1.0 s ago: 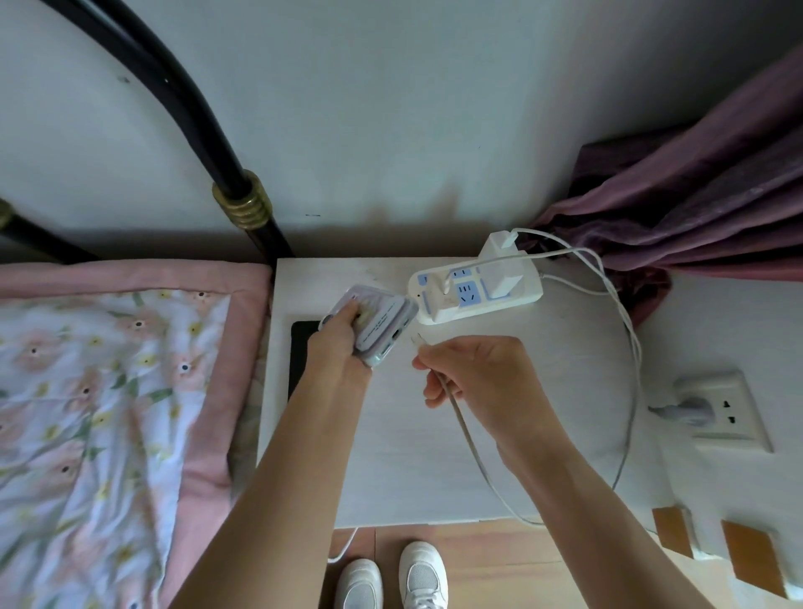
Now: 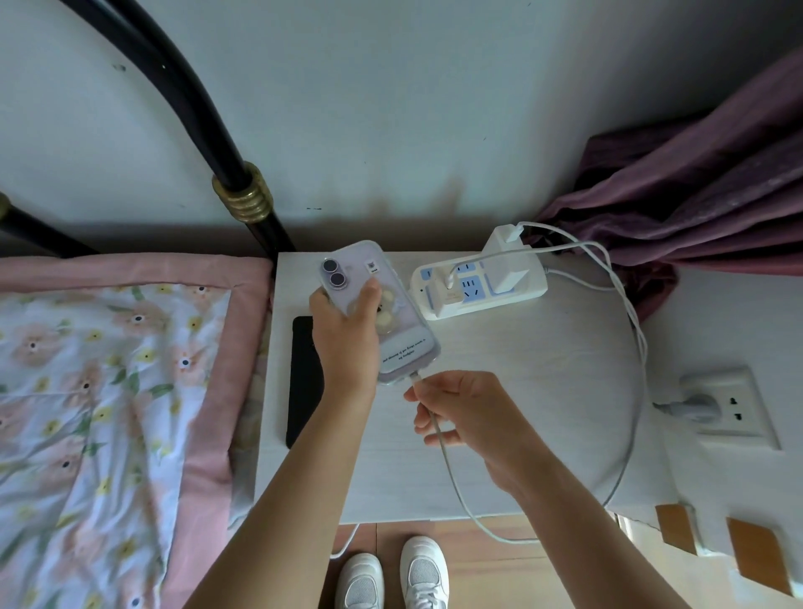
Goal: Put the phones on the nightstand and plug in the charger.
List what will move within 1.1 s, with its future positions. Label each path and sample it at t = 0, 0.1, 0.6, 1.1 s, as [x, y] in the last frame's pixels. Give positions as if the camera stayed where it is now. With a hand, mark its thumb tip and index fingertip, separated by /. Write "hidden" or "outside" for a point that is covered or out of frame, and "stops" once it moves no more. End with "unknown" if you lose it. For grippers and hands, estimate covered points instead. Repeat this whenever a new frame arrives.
phone in lilac case: [379, 311] [381, 315] [391, 338] [407, 380]
white charging cable: [462, 502] [460, 505] [454, 524] [448, 533]
left hand: [374, 279]/[357, 287] [379, 281]/[360, 286] [395, 312]/[373, 308] [413, 353]/[388, 361]
right hand: [416, 387]/[404, 402] [413, 390]/[401, 407] [412, 413]/[401, 421] [413, 451]/[444, 434]

